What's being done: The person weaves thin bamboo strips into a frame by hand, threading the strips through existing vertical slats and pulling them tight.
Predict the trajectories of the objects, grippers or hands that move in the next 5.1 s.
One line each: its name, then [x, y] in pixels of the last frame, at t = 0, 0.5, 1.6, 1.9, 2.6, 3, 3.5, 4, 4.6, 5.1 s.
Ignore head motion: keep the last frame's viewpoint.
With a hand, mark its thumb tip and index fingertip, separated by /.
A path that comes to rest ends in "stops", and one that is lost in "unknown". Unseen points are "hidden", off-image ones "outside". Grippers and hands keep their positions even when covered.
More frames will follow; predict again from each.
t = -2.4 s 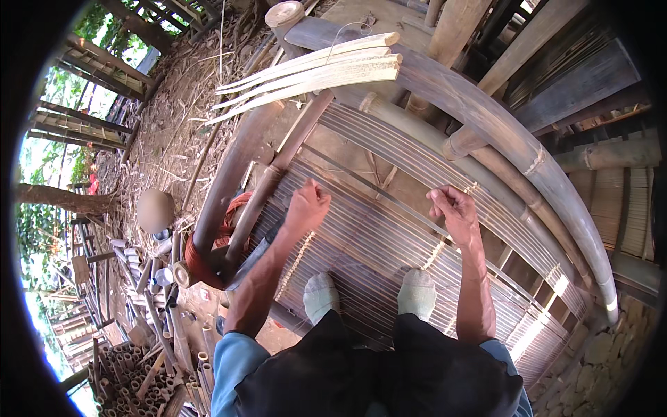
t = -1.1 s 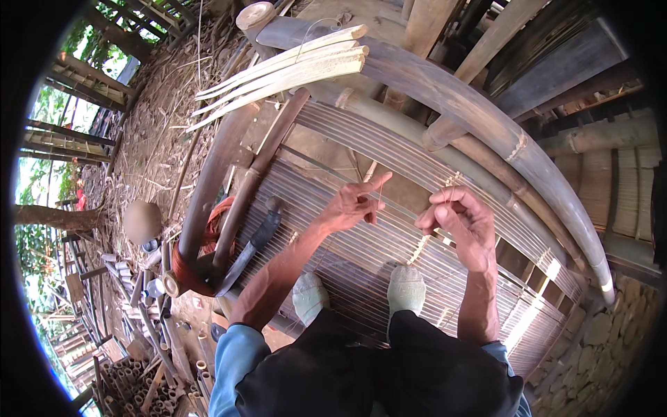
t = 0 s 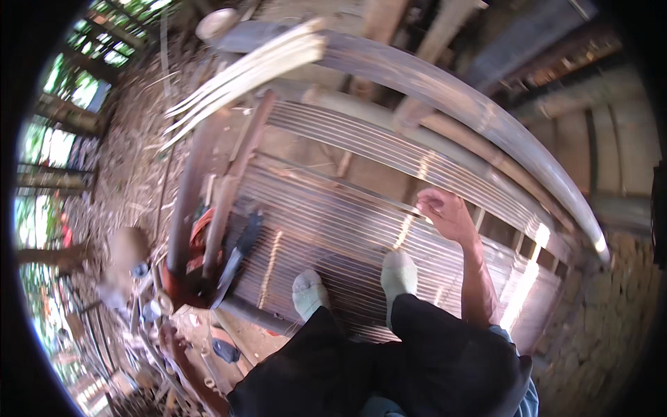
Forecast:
long thin bamboo slat: [490, 239] [490, 239] [474, 237] [470, 239] [477, 239] [477, 239] [474, 222] stops
thin orange binding cord: hidden hidden [437, 252] [455, 249] [419, 283] [427, 261] [431, 245] [434, 234] [450, 235] [432, 263]
left hand: [179, 328]/[180, 323] [421, 239]/[404, 235] [449, 269]/[439, 276] [474, 263]/[467, 283] [429, 275]/[421, 301] [407, 270]/[417, 286] [444, 216]/[449, 211] [457, 226]/[459, 208] [482, 247]/[480, 216] [436, 305]/[436, 289]
right hand: [429, 208]/[430, 200] [503, 281]/[506, 278] [476, 255]/[477, 248] [473, 257]/[477, 247] [445, 278]/[452, 270] [469, 266]/[473, 255] [499, 234]/[502, 232] [467, 237]/[463, 235] [487, 247]/[485, 244] [477, 241]/[476, 240]

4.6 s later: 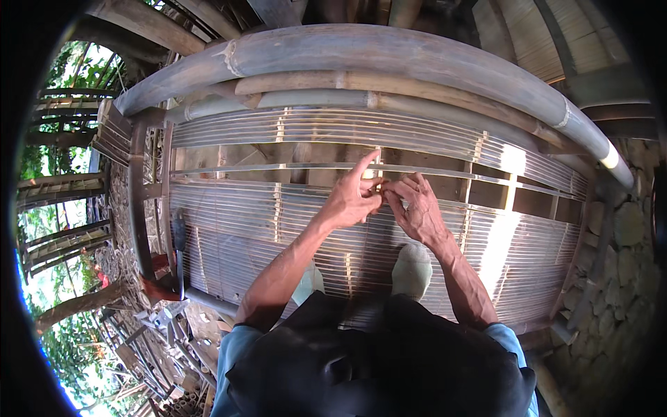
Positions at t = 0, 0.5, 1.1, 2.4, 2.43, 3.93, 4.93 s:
long thin bamboo slat: [379, 167] [379, 167] [379, 167] [379, 167] [379, 167] [382, 187] [374, 187]
thin orange binding cord: [379, 188] [342, 227] [346, 236] [324, 233] [323, 235] [319, 225] [319, 225]
left hand: [380, 195]/[375, 156] [315, 277]/[313, 258] [268, 237]/[278, 173] [253, 272]/[257, 298] [254, 271]/[257, 297] [162, 203]/[162, 184] [359, 186]/[359, 154]
right hand: [395, 194]/[391, 190] [391, 188]/[395, 186] [381, 213]/[388, 214] [374, 203]/[386, 196] [367, 209]/[379, 199] [414, 179]/[418, 177] [396, 177]/[396, 175]

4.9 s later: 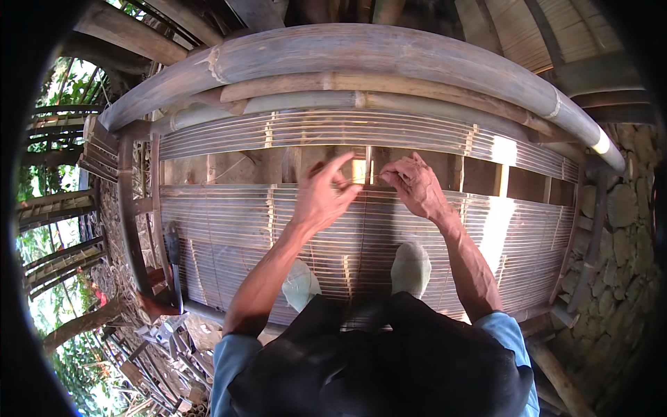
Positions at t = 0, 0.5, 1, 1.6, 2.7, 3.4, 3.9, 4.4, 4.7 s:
long thin bamboo slat: [369, 188] [369, 188] [369, 188] [368, 186] [378, 170] stops
thin orange binding cord: hidden hidden hidden hidden [435, 216] [432, 255] [431, 243] [443, 185] [448, 190]
left hand: [350, 188]/[349, 156] [198, 308]/[194, 308] [416, 215]/[414, 201] [411, 210]/[412, 204] [407, 237]/[395, 243] [413, 261]/[398, 291] [346, 257]/[355, 274] [425, 182]/[430, 172] [437, 189]/[435, 161]
right hand: [388, 176]/[387, 174] [420, 172]/[421, 164] [492, 223]/[498, 216] [494, 204]/[496, 197] [466, 202]/[467, 200] [433, 246]/[440, 235] [446, 246]/[449, 237] [460, 192]/[456, 186] [452, 193]/[446, 187]

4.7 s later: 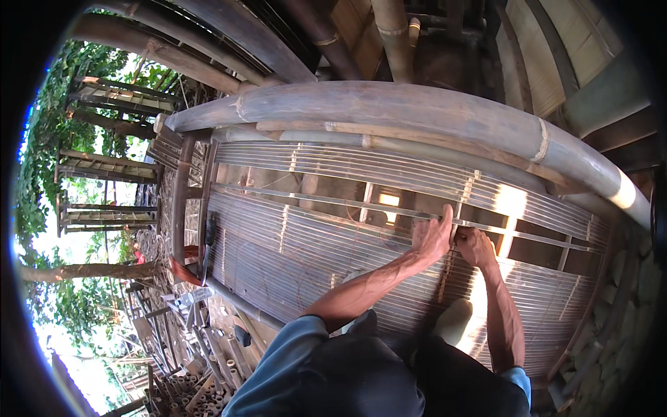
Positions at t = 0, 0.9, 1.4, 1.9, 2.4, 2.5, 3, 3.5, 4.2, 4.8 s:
thin orange binding cord: [454, 236] [429, 254] [409, 268] [371, 252] [383, 254] [409, 249] [436, 248] [406, 284] [381, 238] hidden
left hand: [442, 232]/[443, 204] [404, 293]/[407, 272] [312, 310]/[309, 309] [237, 265]/[211, 241] [287, 273]/[284, 274] [362, 265]/[354, 253] [419, 254]/[416, 249] [373, 281]/[365, 307] [311, 202]/[326, 204] [441, 221]/[442, 216]
right hand: [459, 239]/[456, 232] [469, 241]/[465, 235] [458, 239]/[451, 237] [455, 240]/[451, 239] [456, 240]/[453, 240] [460, 241]/[456, 243] [458, 241]/[455, 243] [410, 282]/[422, 274] [481, 234]/[491, 224] [462, 229]/[462, 223]

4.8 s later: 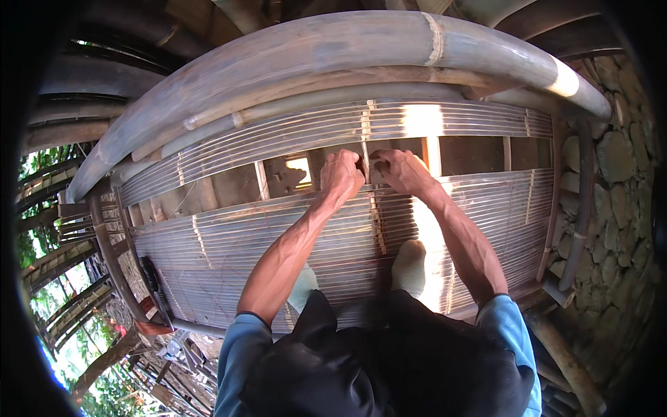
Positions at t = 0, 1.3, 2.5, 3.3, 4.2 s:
long thin bamboo slat: [266, 201] [266, 201] [393, 179] stops
left hand: [351, 168]/[351, 162] [234, 317]/[231, 312] [478, 181]/[478, 168] [487, 195]/[485, 192] [497, 179]/[497, 175]
right hand: [377, 168]/[375, 162] [445, 172]/[450, 166] [514, 163]/[518, 152] [500, 196]/[497, 196] [507, 199]/[503, 199]

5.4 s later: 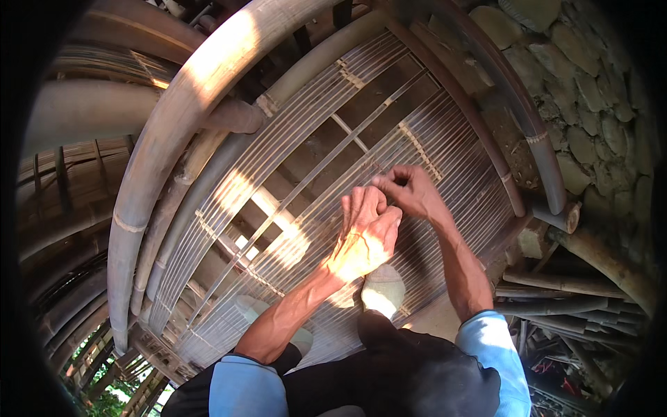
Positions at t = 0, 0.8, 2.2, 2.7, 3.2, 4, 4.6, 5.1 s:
thin orange binding cord: [375, 179] [386, 167] [393, 182] [383, 191] [377, 179] [395, 188] [390, 172] [388, 158]
left hand: [395, 222]/[398, 213] [366, 174]/[351, 166] [351, 182]/[350, 170] [379, 213]/[374, 213] [343, 177]/[340, 180] [363, 163]/[352, 153] [372, 161]/[370, 159] [370, 160]/[363, 158]
right hand: [382, 172]/[397, 189] [430, 135]/[428, 161] [414, 202]/[420, 195] [387, 203]/[376, 210] [391, 198]/[382, 203] [435, 215]/[452, 195] [415, 170]/[411, 190] [419, 133]/[431, 165]

